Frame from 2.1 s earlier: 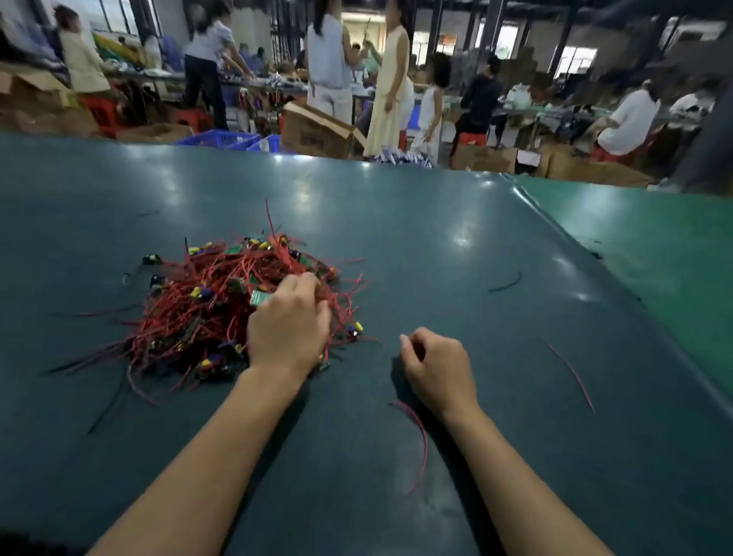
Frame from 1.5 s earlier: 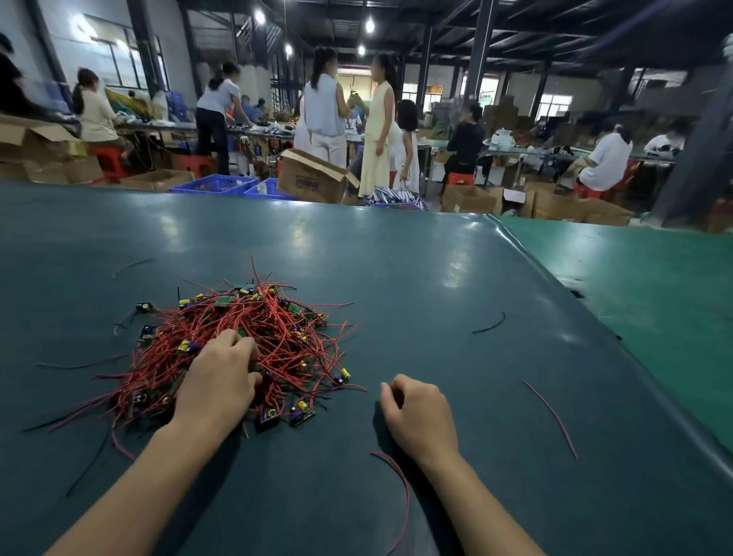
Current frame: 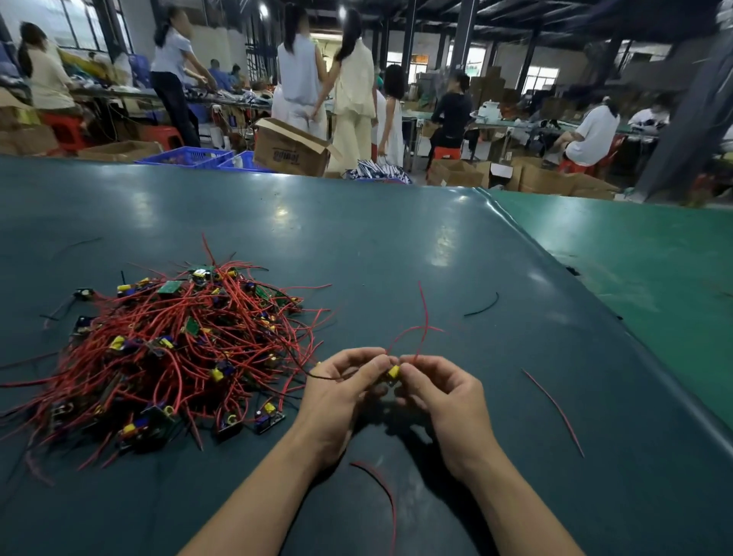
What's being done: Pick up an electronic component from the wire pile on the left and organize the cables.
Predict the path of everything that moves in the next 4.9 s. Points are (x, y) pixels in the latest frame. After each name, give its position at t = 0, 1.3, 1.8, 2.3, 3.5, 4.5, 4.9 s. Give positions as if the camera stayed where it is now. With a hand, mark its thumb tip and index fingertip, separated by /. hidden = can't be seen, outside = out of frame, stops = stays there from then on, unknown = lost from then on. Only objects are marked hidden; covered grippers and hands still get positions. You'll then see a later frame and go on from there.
small circuit board with red and black wires: (392, 375) (382, 327) stops
small circuit board with red and black wires: hidden hidden hidden hidden (376, 366) (392, 367) (392, 371)
right hand: (400, 370)/(399, 366) (232, 344)/(258, 343) (222, 337)/(220, 315) (248, 284)/(246, 293) (395, 368)/(390, 363) (466, 345)/(452, 355) (470, 347)/(459, 347)

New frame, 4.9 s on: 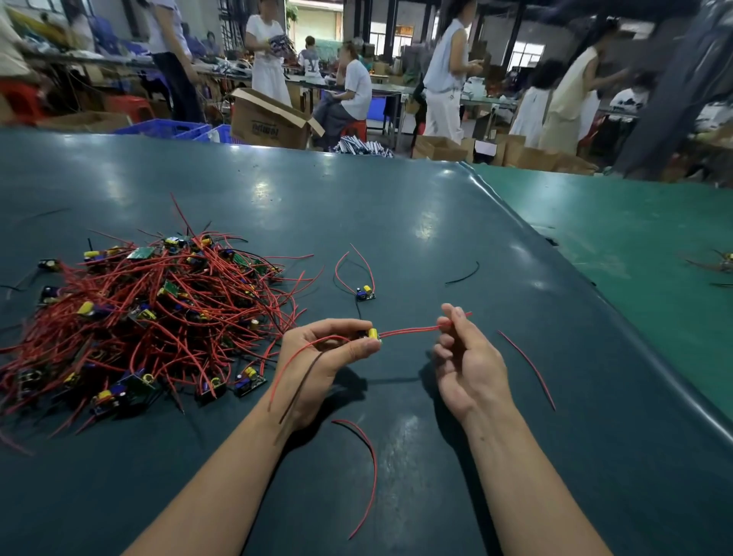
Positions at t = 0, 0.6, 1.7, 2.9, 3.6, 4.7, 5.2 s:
small circuit board with red and black wires: (372, 334) (368, 327) (347, 316) (417, 296) (363, 320) (377, 342) (369, 336)
left hand: (380, 348)/(373, 329) (373, 337)/(366, 320) (339, 315)/(339, 301) (356, 309)/(350, 334) (371, 330)/(363, 305) (368, 335)/(371, 352) (359, 327)/(363, 348)
right hand: (449, 310)/(438, 310) (485, 298)/(450, 308) (358, 357)/(358, 309) (437, 305)/(424, 299) (383, 320)/(376, 330) (389, 319)/(391, 327) (400, 312)/(404, 327)

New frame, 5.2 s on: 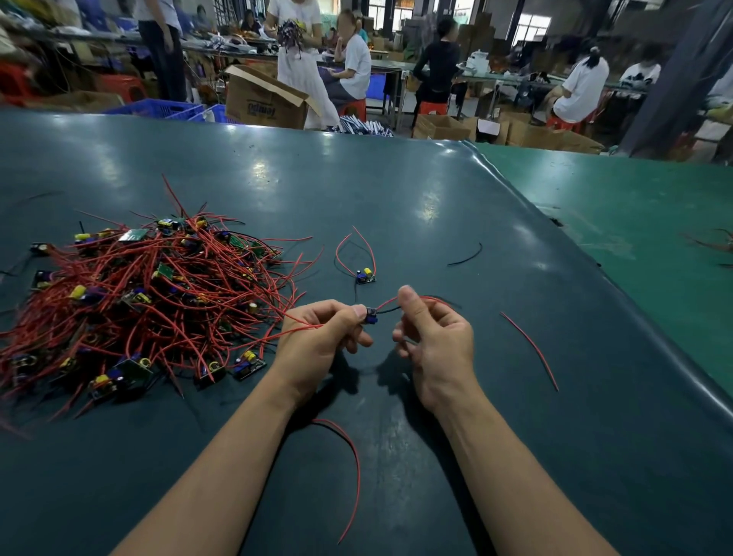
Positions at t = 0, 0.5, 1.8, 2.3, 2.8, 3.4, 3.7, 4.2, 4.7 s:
small circuit board with red and black wires: (370, 316) (358, 300) (380, 328) (376, 330) (378, 328) (377, 332) (365, 320) (376, 309) (386, 335)
left hand: (359, 307)/(363, 328) (346, 291)/(358, 313) (373, 317)/(374, 343) (374, 318)/(373, 344) (373, 319)/(376, 343) (372, 321)/(372, 346) (366, 313)/(362, 336) (367, 302)/(376, 318) (385, 322)/(373, 350)
right hand: (401, 291)/(405, 307) (384, 309)/(373, 316) (427, 292)/(416, 311) (429, 288)/(422, 306) (443, 285)/(448, 301) (463, 285)/(459, 287) (457, 288)/(456, 295) (406, 315)/(391, 320) (390, 321)/(384, 357)

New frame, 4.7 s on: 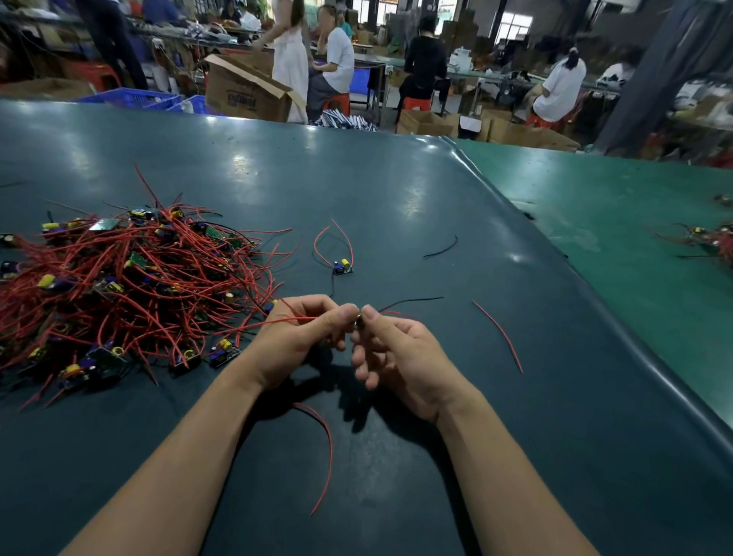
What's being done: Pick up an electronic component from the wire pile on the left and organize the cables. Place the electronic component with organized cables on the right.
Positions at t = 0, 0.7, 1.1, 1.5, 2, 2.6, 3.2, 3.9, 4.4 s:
small circuit board with red and black wires: (359, 321) (499, 321) stops
small circuit board with red and black wires: hidden hidden hidden hidden (323, 286) (350, 314) (352, 301) (347, 306) (342, 304)
left hand: (356, 308)/(344, 334) (320, 296)/(317, 316) (245, 312)/(240, 313) (277, 301)/(264, 312) (312, 287)/(310, 266) (352, 311)/(349, 303) (345, 311)/(342, 298) (342, 305)/(347, 303) (340, 304)/(345, 303)
right hand: (361, 307)/(355, 341) (453, 302)/(440, 306) (398, 306)/(388, 321) (389, 311)/(381, 325) (357, 306)/(344, 306) (351, 306)/(353, 307) (369, 295)/(358, 294) (420, 282)/(409, 285) (431, 282)/(418, 287)

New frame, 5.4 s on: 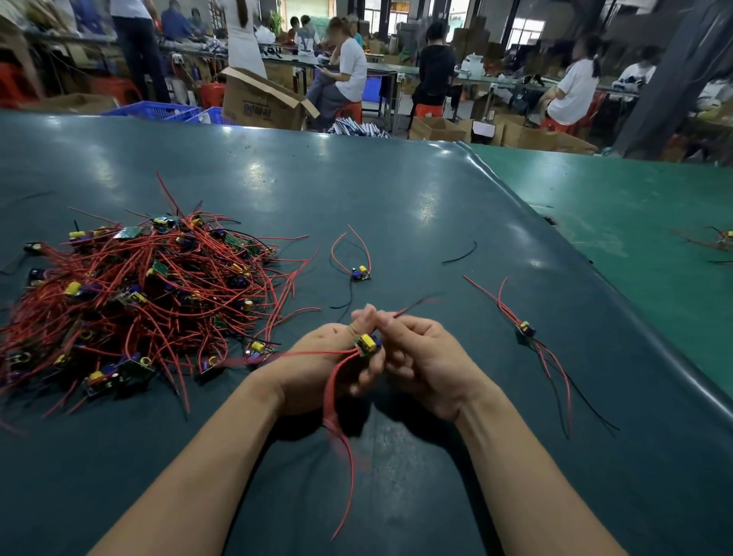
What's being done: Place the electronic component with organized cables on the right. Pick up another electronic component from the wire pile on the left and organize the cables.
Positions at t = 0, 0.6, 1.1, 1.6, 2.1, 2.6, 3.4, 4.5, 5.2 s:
small circuit board with red and black wires: (368, 344) (360, 344) (352, 317) (372, 339) (399, 310) (439, 296) (524, 330) stops
small circuit board with red and black wires: hidden hidden hidden hidden hidden hidden hidden (264, 260) (383, 298)
left hand: (376, 307)/(383, 364) (372, 326)/(379, 354) (357, 290)/(377, 310) (370, 306)/(393, 315) (363, 328)/(380, 328) (328, 311)/(332, 322) (254, 313)/(243, 291) (261, 263)/(255, 251) (357, 307)/(353, 308)
right hand: (377, 316)/(358, 338) (413, 287)/(400, 304) (421, 279)/(402, 316) (367, 333)/(370, 334) (398, 314)/(390, 304) (441, 283)/(433, 303) (458, 304)/(444, 302) (416, 300)/(403, 309) (390, 302)/(387, 300)

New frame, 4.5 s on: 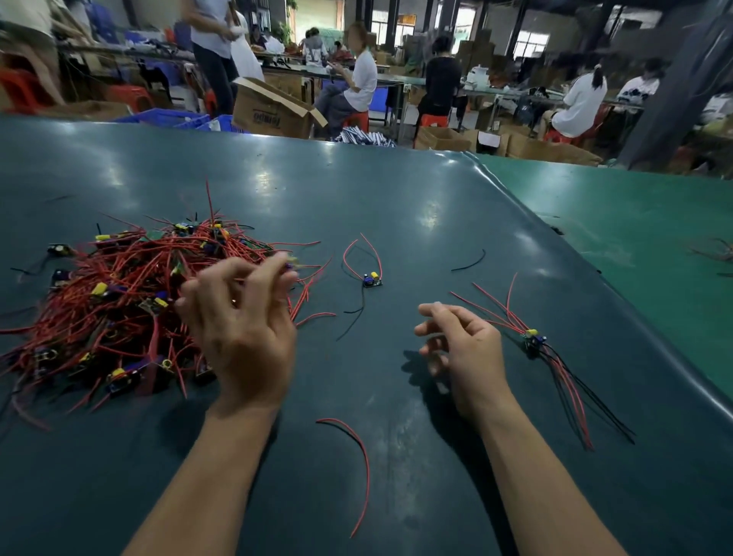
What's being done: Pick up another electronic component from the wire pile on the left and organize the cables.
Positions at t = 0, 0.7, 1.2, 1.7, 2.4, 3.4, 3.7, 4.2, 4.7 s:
small circuit board with red and black wires: (286, 264) (398, 304) (380, 319) (372, 318) (379, 319) (376, 318) (415, 289) (379, 312) (385, 311)
left hand: (284, 266)/(278, 255) (373, 311)/(369, 312) (374, 317)/(374, 313) (368, 309)/(364, 311) (374, 311)/(371, 313) (370, 311)/(371, 302) (394, 315)/(368, 318) (388, 315)/(379, 298) (387, 314)/(384, 308)
right hand: (429, 306)/(417, 314) (404, 307)/(402, 306) (394, 307)/(389, 307) (447, 302)/(439, 287) (408, 301)/(392, 308) (375, 322)/(375, 298) (433, 294)/(421, 290) (398, 306)/(393, 306) (440, 291)/(430, 299)

